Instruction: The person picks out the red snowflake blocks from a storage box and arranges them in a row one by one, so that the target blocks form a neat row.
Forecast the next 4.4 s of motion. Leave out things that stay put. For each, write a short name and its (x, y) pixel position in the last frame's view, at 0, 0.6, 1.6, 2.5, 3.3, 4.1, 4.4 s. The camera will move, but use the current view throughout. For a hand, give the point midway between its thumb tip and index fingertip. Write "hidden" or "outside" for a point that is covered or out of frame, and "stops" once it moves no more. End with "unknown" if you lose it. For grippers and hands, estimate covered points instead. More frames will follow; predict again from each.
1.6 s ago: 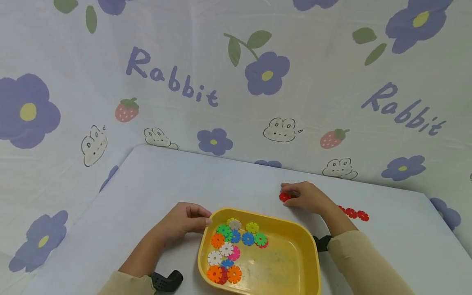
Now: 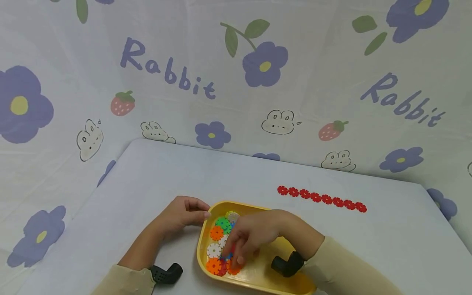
red snowflake block: hidden hidden hidden (218, 238) (224, 218) (318, 180) (347, 179)
right hand: (235, 247) (231, 229) (220, 232) (220, 233) (227, 214) (311, 176) (337, 174)

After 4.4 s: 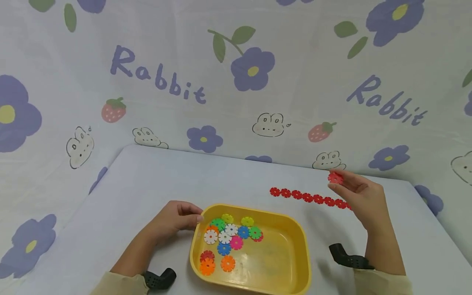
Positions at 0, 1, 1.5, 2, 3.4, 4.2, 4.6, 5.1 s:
red snowflake block: (336, 178) (365, 205) (363, 208) (363, 208) (358, 208) stops
right hand: (326, 174) (356, 197) (358, 201) (358, 203) (283, 182) (213, 250) (219, 248) (218, 248)

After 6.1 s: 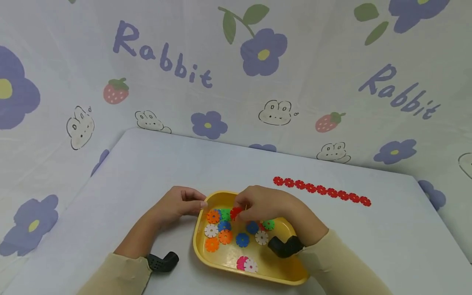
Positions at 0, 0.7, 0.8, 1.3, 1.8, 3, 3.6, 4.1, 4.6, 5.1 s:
red snowflake block: (237, 213) (235, 211) (235, 211) (232, 211) (258, 169) (270, 179) stops
right hand: (242, 215) (233, 210) (233, 210) (231, 208) (254, 171) (265, 176) (267, 178) (267, 176) (268, 176) (287, 163)

